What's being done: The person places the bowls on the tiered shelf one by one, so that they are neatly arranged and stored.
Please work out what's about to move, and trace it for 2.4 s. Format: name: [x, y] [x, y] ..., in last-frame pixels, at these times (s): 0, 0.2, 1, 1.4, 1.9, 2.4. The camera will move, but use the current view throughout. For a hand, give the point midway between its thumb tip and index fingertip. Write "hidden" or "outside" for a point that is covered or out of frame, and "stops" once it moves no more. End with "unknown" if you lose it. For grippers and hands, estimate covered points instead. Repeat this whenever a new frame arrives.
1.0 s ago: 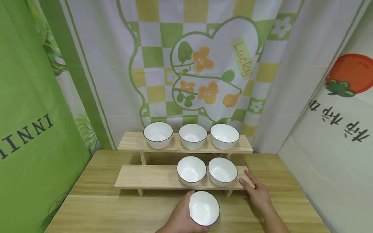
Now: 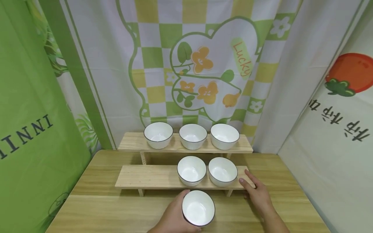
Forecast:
white bowl with dark rim: [198, 208] [195, 209] [177, 201] [172, 195] [163, 184] [154, 173]
left hand: [198, 207] [195, 207] [178, 200] [173, 195] [164, 185] [155, 174]

